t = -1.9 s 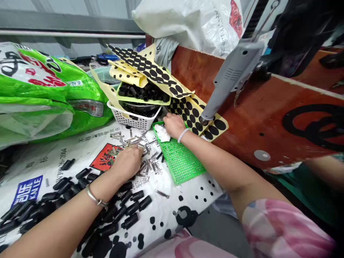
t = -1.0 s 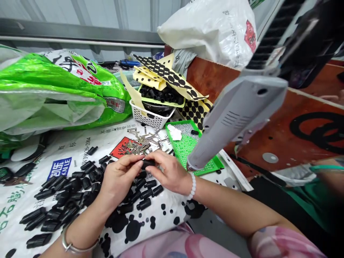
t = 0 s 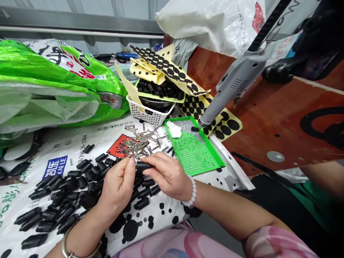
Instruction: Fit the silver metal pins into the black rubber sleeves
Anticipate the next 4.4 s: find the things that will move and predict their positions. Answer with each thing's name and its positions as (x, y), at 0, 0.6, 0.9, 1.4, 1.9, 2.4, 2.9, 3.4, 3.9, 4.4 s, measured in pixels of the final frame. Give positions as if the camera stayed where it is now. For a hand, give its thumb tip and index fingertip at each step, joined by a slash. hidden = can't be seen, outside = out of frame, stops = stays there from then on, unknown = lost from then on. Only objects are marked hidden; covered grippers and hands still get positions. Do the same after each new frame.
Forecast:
black rubber sleeve: (142, 166) (145, 173) (145, 175) (146, 179) (144, 180) (144, 179) (146, 183) (141, 181) (145, 178) (145, 179)
left hand: (133, 162)/(130, 178) (134, 169)/(132, 184) (135, 169)/(133, 185) (135, 177)/(133, 191) (134, 172)/(131, 187) (134, 174)/(132, 189) (136, 180)/(136, 191) (131, 178)/(130, 191) (136, 179)/(135, 189) (138, 176)/(136, 190)
right hand: (146, 171)/(140, 161) (147, 175)/(140, 172) (146, 180)/(139, 173) (147, 169)/(147, 188) (142, 186)/(138, 181) (143, 184)/(139, 179) (147, 173)/(144, 191) (144, 186)/(138, 179) (148, 184)/(142, 173) (151, 183)/(143, 177)

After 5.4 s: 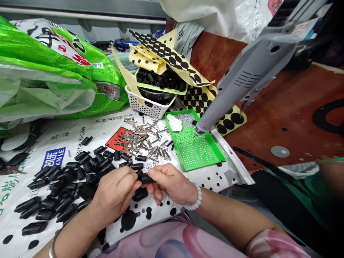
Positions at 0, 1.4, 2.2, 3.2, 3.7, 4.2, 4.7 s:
black rubber sleeve: (146, 178) (143, 173) (139, 175) hidden hidden hidden hidden
black rubber sleeve: (195, 123) (195, 123) (195, 123) (198, 120) (191, 116) (162, 150) (142, 168)
silver metal pin: hidden hidden hidden (147, 134) (148, 135) (140, 155) (137, 164)
left hand: (135, 181)/(137, 186) (136, 167)/(127, 185) (137, 182)/(138, 168) (146, 137)/(144, 140) (148, 135)/(145, 134) (138, 149)/(137, 145) (136, 165)/(134, 166)
right hand: (147, 169)/(147, 186) (142, 178)/(140, 171) (142, 180)/(136, 170) (202, 123)/(198, 124) (187, 122)/(187, 120) (159, 160)/(155, 153) (147, 170)/(141, 161)

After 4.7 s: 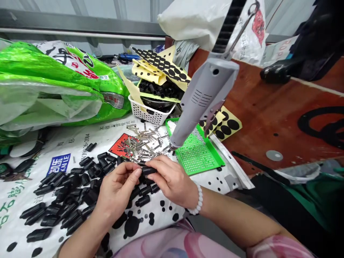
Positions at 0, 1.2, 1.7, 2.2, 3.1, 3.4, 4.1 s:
black rubber sleeve: (148, 170) (146, 183) (132, 189) hidden hidden hidden hidden
black rubber sleeve: hidden hidden hidden hidden (139, 119) (137, 135) (130, 165)
silver metal pin: hidden hidden hidden hidden hidden (158, 144) (141, 164)
left hand: (140, 170)/(138, 170) (135, 180)/(136, 192) (120, 185)/(116, 197) unknown
right hand: (151, 174)/(144, 166) (147, 178)/(150, 193) (152, 165)/(154, 164) (167, 150)/(168, 153) (168, 147)/(169, 152) (162, 145)/(160, 146) (147, 168)/(143, 166)

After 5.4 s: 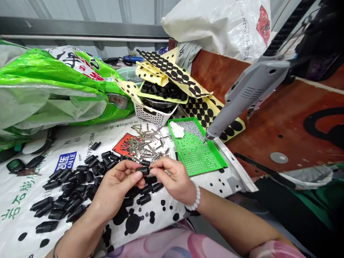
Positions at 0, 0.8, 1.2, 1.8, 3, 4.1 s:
black rubber sleeve: (142, 171) (143, 178) (143, 183) (144, 178) (143, 176) (142, 188)
silver metal pin: (149, 170) (150, 178) hidden hidden hidden hidden
left hand: (142, 172)/(140, 168) (142, 181)/(141, 177) (142, 190)/(142, 183) (142, 179)/(143, 177) (137, 177)/(133, 179) (132, 186)/(134, 186)
right hand: (152, 171)/(151, 172) (152, 180)/(154, 185) (152, 180)/(155, 185) (151, 180)/(155, 189) (147, 179)/(143, 171) (145, 184)/(138, 196)

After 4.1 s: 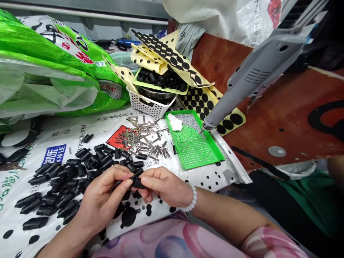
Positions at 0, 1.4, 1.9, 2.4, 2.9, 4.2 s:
white perforated basket of parts and sticker sheets: (150, 104) (150, 104) (150, 104) (155, 104) (152, 96) hidden
right hand: (141, 178)/(134, 191) (168, 148)/(169, 151) (166, 154)/(168, 154) (165, 142)/(164, 133) (158, 111)/(166, 107) (128, 121)/(139, 111)

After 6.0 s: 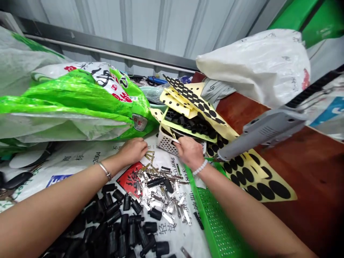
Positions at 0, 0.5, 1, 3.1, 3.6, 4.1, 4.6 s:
white perforated basket of parts and sticker sheets: (177, 143) (177, 140) (179, 139) (181, 133) (177, 138) (176, 142) (182, 146)
left hand: (148, 148)/(147, 150) (168, 143)/(168, 124) (165, 139)/(165, 136) unknown
right hand: (176, 142)/(179, 146) (180, 137)/(185, 142) (180, 136)/(184, 141) (181, 127)/(185, 132) (177, 137)/(180, 140) (174, 143)/(177, 145) (173, 182)/(175, 180)

